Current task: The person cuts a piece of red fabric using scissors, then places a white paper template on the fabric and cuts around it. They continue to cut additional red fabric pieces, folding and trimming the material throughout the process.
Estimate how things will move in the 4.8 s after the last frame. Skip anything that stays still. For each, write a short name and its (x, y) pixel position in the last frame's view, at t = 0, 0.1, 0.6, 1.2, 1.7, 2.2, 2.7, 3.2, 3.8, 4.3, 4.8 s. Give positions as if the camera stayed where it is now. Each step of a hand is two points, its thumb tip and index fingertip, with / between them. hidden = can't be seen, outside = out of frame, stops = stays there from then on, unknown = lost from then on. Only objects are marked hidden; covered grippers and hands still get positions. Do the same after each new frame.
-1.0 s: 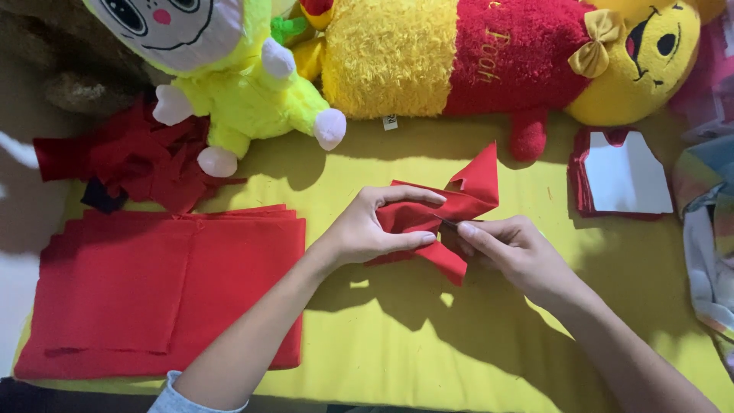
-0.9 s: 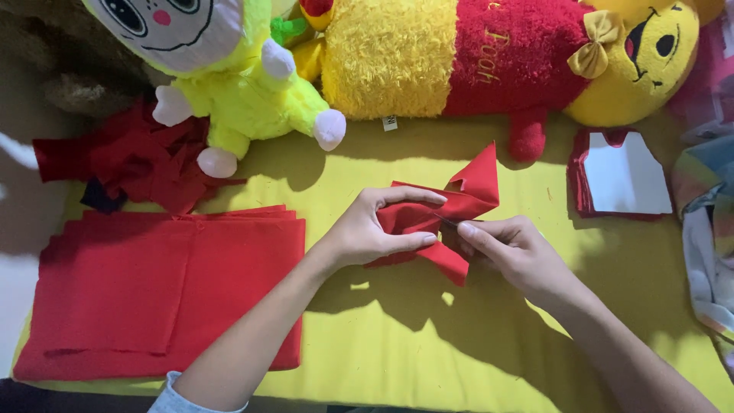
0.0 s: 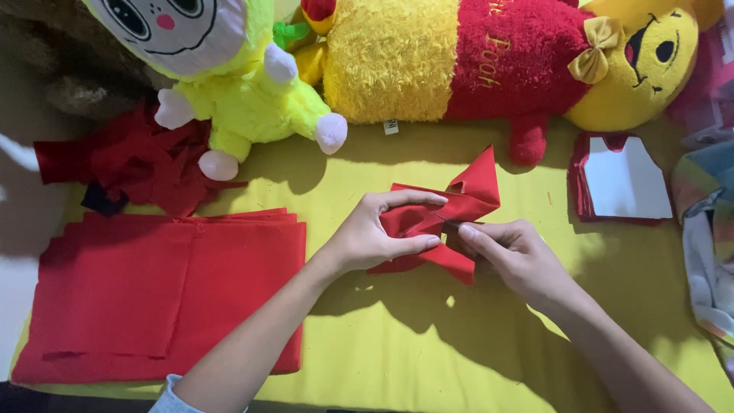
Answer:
partly cut red fabric piece: (434, 218) (434, 218) (435, 218) (433, 221) (431, 222) (429, 210) (443, 229) (440, 186) (421, 180) (426, 182) (428, 183)
small black thread snips: (455, 228) (456, 229) (456, 230) (454, 232) (453, 232) (479, 216) (499, 232) (501, 208) (436, 231) (456, 224) (456, 225)
left hand: (439, 245)/(444, 198) (437, 245)/(445, 199) (438, 246)/(445, 198) (436, 253)/(448, 205) (435, 254)/(446, 205) (425, 229)/(405, 177) (440, 270)/(440, 165) (439, 216)/(374, 142) (422, 199)/(406, 168) (428, 204)/(408, 167) (436, 209)/(411, 161)
right hand: (462, 233)/(465, 265) (462, 233)/(460, 265) (460, 233)/(464, 267) (460, 235)/(472, 270) (461, 239)/(465, 268) (481, 214)/(481, 258) (470, 225)/(473, 225) (475, 209)/(479, 216) (446, 240)/(419, 244) (464, 222)/(460, 261) (466, 221)/(462, 260)

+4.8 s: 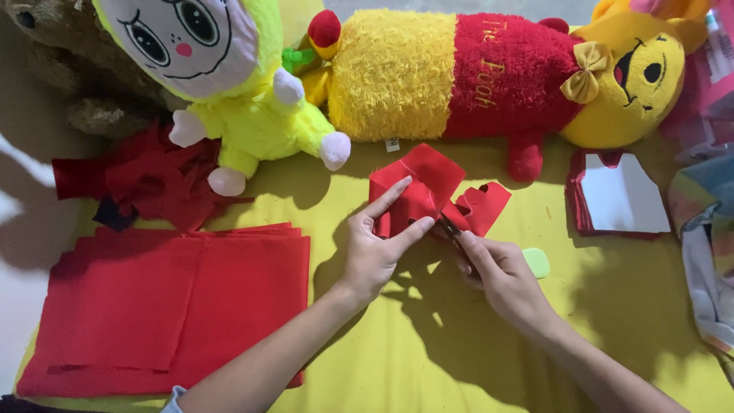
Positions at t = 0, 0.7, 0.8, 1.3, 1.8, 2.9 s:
right hand: (467, 235)/(464, 273) (468, 245)/(447, 228) (469, 246)/(448, 231) (468, 245)/(449, 228) (470, 245)/(451, 230) (462, 239)/(475, 279)

